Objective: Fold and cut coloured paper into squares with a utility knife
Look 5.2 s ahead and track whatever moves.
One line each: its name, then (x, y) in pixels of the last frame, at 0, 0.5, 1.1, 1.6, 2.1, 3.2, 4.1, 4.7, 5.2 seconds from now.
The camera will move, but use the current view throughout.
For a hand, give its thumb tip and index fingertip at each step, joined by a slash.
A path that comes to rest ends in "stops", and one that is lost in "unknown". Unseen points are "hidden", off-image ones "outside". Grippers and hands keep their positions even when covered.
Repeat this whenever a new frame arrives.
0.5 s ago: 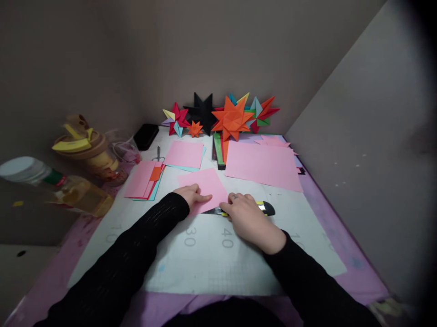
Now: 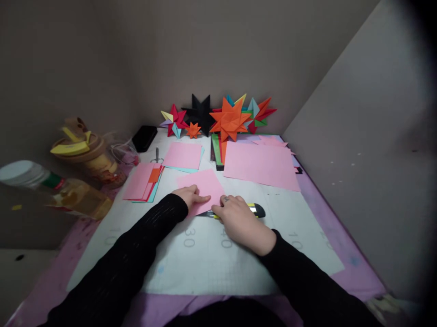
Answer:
yellow and black utility knife: (232, 212) (228, 213) (226, 217) (225, 214) (267, 192) stops
folded pink paper square: (203, 191) (202, 191) (202, 190) (202, 190) (203, 191) (200, 193) (184, 158) (179, 158) (179, 158)
right hand: (225, 216)/(217, 215) (223, 217)/(214, 216) (221, 219)/(212, 217) (231, 215)/(220, 209) (238, 187)/(236, 173) (227, 190)/(227, 180) (199, 161)/(200, 155) (152, 146)/(143, 137) unknown

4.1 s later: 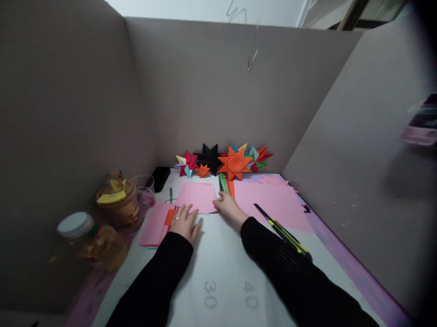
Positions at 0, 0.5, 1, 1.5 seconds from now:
right hand: (214, 201)/(214, 195) (170, 186)/(163, 178) unknown

